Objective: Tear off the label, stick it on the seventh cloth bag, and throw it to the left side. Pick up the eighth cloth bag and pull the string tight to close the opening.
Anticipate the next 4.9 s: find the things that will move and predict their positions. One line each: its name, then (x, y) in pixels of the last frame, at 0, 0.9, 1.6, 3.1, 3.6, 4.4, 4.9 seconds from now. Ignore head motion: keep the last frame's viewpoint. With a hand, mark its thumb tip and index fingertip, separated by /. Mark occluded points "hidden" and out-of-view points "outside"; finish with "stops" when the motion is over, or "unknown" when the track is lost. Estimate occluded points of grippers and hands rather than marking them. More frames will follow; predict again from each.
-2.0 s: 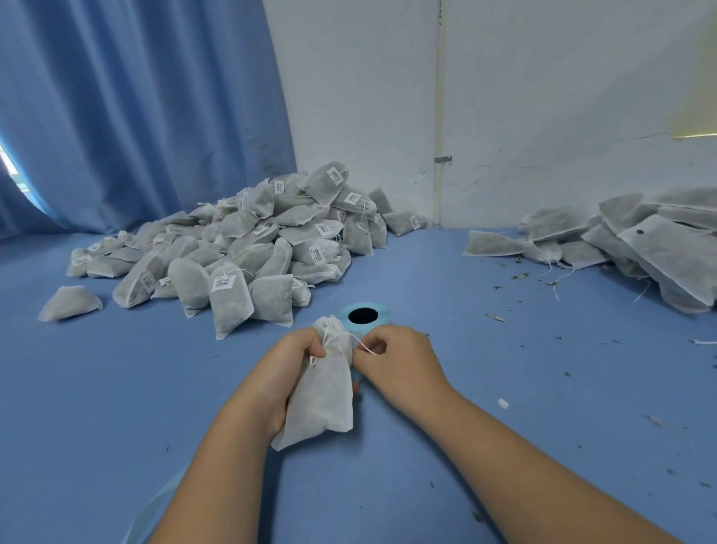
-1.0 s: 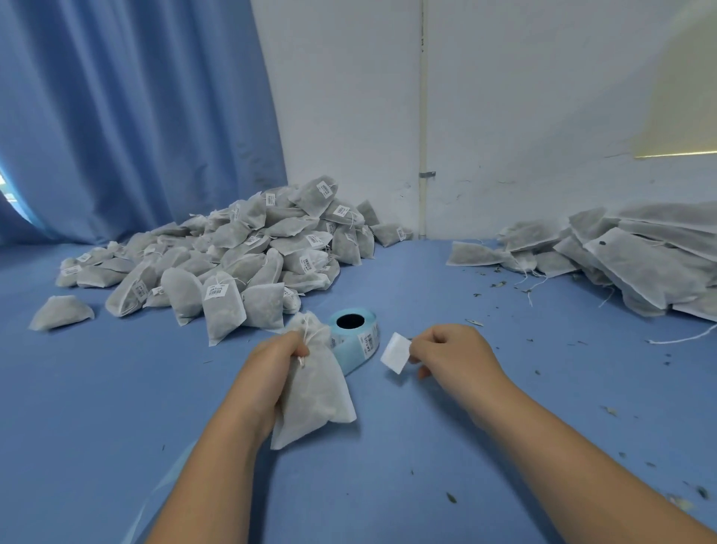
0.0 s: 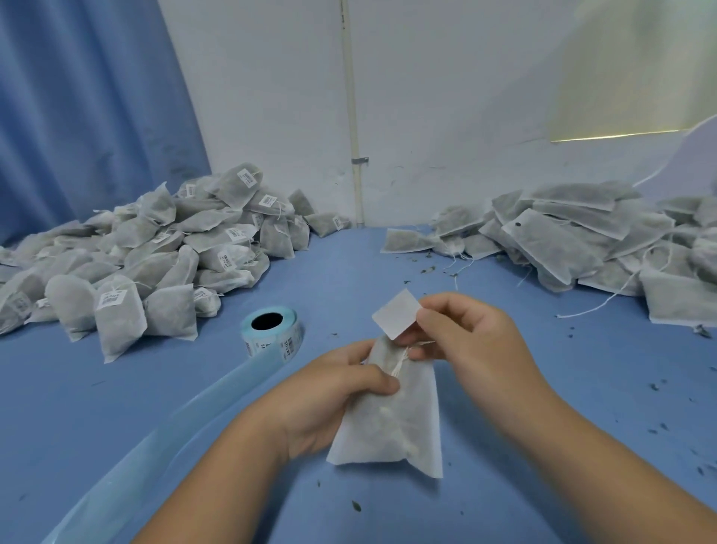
white cloth drawstring bag: (394, 415) (369, 397) (387, 378) (320, 314) (203, 268) (164, 264) (164, 264)
white barcode label: (397, 314) (382, 361) (391, 353) (320, 296) (203, 251) (166, 250) (166, 250)
left hand: (395, 390)/(418, 367) (376, 380)/(404, 372) (387, 347)/(394, 330) (306, 305)/(316, 302) (154, 303)/(160, 293) (278, 297)/(292, 297) (459, 324)/(476, 332)
right hand: (417, 318)/(402, 324) (408, 360)/(385, 367) (383, 361)/(399, 329) (310, 322)/(305, 309) (194, 262)/(197, 267) (292, 289)/(289, 293) (465, 323)/(458, 325)

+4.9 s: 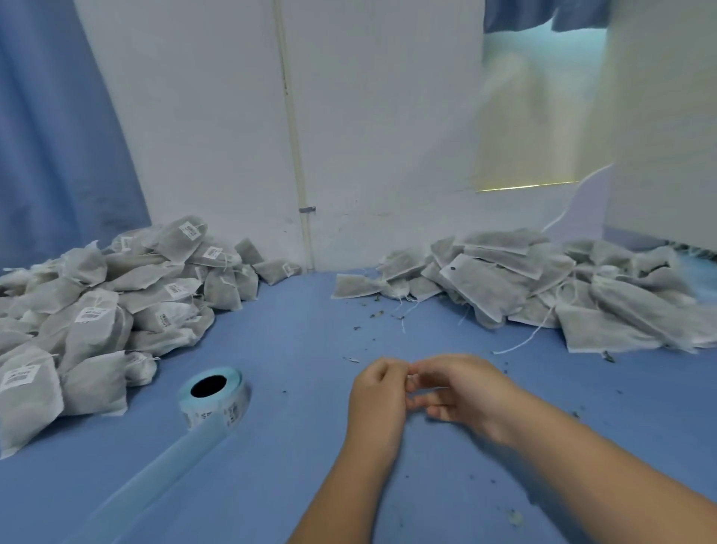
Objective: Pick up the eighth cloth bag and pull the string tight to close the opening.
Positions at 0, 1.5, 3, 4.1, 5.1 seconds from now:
white cloth drawstring bag: (484, 287) (402, 349) (395, 386) (361, 429) (378, 443)
left hand: (405, 373)/(420, 379) (434, 354)/(409, 335) (431, 383)/(398, 367) (475, 392)/(489, 408) (403, 334)/(418, 334)
right hand: (411, 370)/(405, 372) (408, 387)/(419, 387) (460, 343)/(509, 365) (519, 304)/(549, 345) (419, 383)/(428, 405)

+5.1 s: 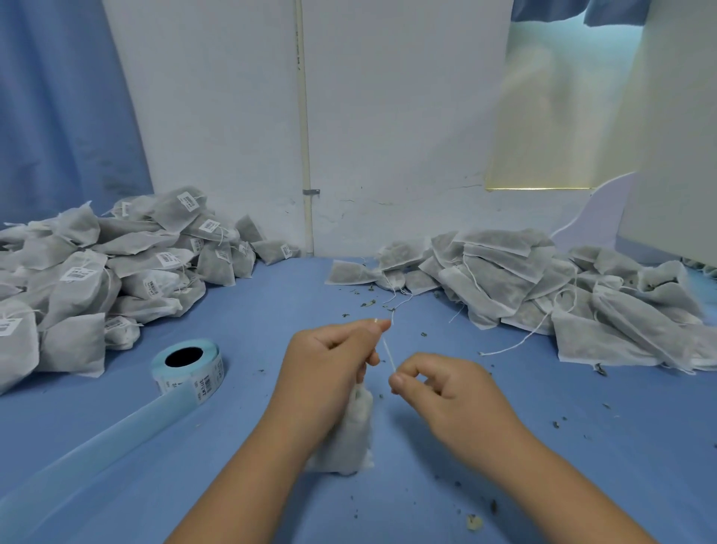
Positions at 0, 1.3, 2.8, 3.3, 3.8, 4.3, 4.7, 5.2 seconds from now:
white cloth drawstring bag: (345, 432) (347, 472) (335, 489) (342, 475) (343, 476) (342, 477) (340, 484) (346, 482)
left hand: (379, 322)/(394, 324) (402, 372)/(396, 387) (413, 406)/(407, 412) (411, 381)/(400, 390) (403, 369)/(399, 387) (401, 366)/(404, 393) (400, 378)/(400, 404) (400, 368)/(391, 395)
right hand: (390, 375)/(397, 398) (408, 371)/(410, 385) (420, 408)/(415, 414) (411, 368)/(406, 369) (404, 381)/(405, 402) (405, 379)/(404, 405) (405, 377)/(407, 403) (398, 384)/(395, 395)

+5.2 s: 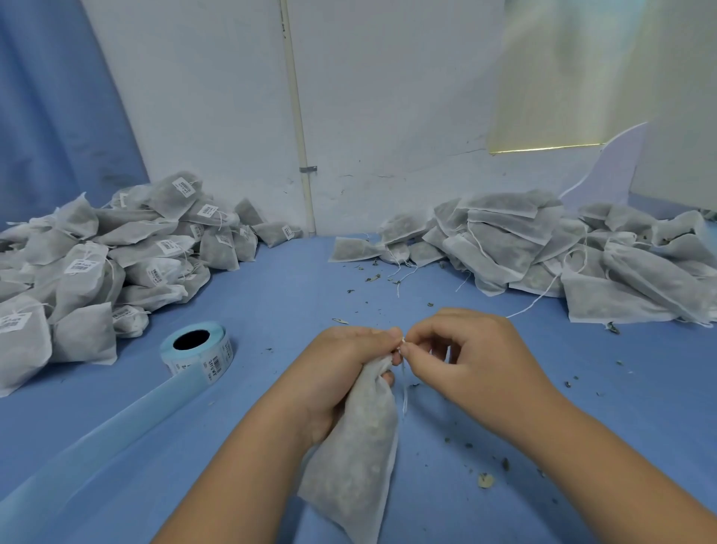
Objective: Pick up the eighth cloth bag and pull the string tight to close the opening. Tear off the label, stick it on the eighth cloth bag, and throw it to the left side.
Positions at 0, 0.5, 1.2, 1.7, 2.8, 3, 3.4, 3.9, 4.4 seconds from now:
white cloth drawstring bag: (356, 449) (345, 457) (337, 438) (341, 434) (389, 369) (388, 364) (333, 382) (176, 385) (151, 378)
left hand: (404, 336)/(397, 363) (412, 347)/(398, 370) (393, 333)/(379, 355) (397, 337)/(386, 355) (388, 336)/(381, 357) (383, 320)/(379, 349) (347, 339)/(354, 360) (169, 344)/(170, 370) (152, 349)/(145, 370)
right hand: (403, 351)/(401, 362) (412, 354)/(425, 372) (437, 333)/(447, 342) (440, 323)/(465, 341) (427, 314)/(431, 325) (397, 344)/(397, 352) (347, 392)/(332, 371) (248, 369)/(241, 352) (192, 364)/(201, 365)

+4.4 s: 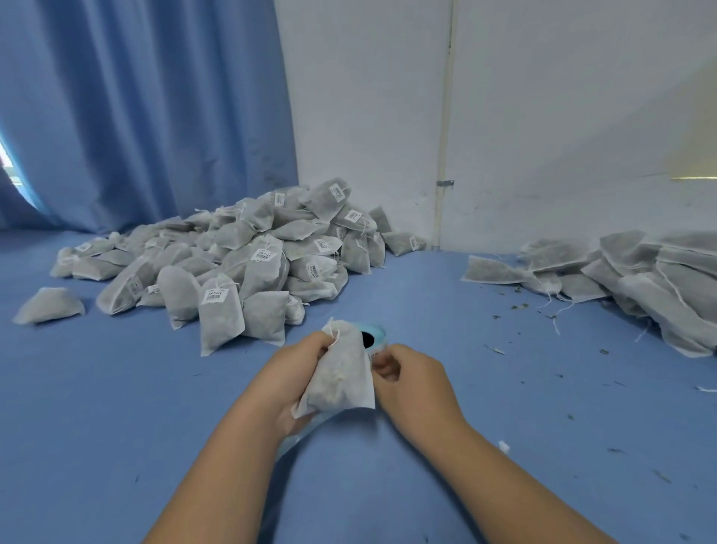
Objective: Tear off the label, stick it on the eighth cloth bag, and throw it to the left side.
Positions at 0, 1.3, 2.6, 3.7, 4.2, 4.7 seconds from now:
white cloth drawstring bag: (339, 372) (346, 380) (346, 348) (439, 483) (434, 472) (439, 416)
white barcode label: hidden hidden (447, 344) (460, 407) (451, 428) (451, 406)
left hand: (336, 344)/(343, 365) (347, 345)/(346, 360) (334, 308)/(347, 308) (452, 453)/(473, 458) (442, 449)/(460, 444) (457, 395)/(453, 378)
right hand: (366, 365)/(371, 368) (374, 365)/(374, 382) (471, 357)/(466, 365) (493, 416)/(483, 422) (486, 443)/(453, 439) (452, 415)/(478, 375)

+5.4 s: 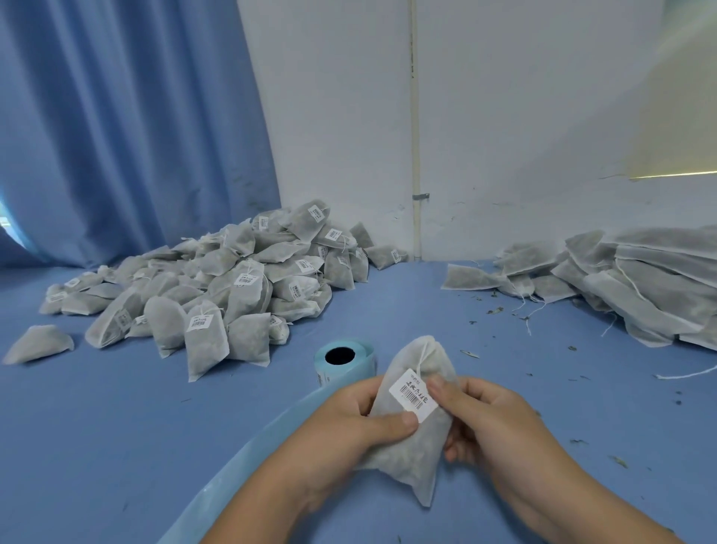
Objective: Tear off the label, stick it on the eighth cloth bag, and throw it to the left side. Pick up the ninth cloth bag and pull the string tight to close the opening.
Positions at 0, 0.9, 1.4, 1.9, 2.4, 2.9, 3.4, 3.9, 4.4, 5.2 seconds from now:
white cloth drawstring bag: (412, 417) (251, 201) hidden hidden hidden hidden hidden hidden hidden hidden
white barcode label: (412, 395) (239, 193) hidden hidden hidden hidden hidden hidden hidden hidden
white cloth drawstring bag: (631, 304) (631, 304) (631, 304) (631, 304) (620, 294) (599, 312) (547, 334) (566, 374) (539, 362) (574, 401)
left hand: (417, 422)/(426, 398) (242, 274)/(251, 268) (427, 305)/(437, 304) (529, 355)/(548, 349) (528, 360)/(552, 351) (553, 342)/(551, 329) (569, 331)/(552, 332) (608, 384)/(591, 335) (523, 373)/(557, 337) (615, 418)/(596, 383)
right hand: (426, 384)/(424, 411) (283, 212)/(286, 215) (430, 308)/(424, 312) (632, 347)/(624, 336) (643, 328)/(661, 310) (628, 329)/(639, 337) (549, 395)/(571, 390) (590, 388)/(586, 345) (612, 371)/(596, 381) outside

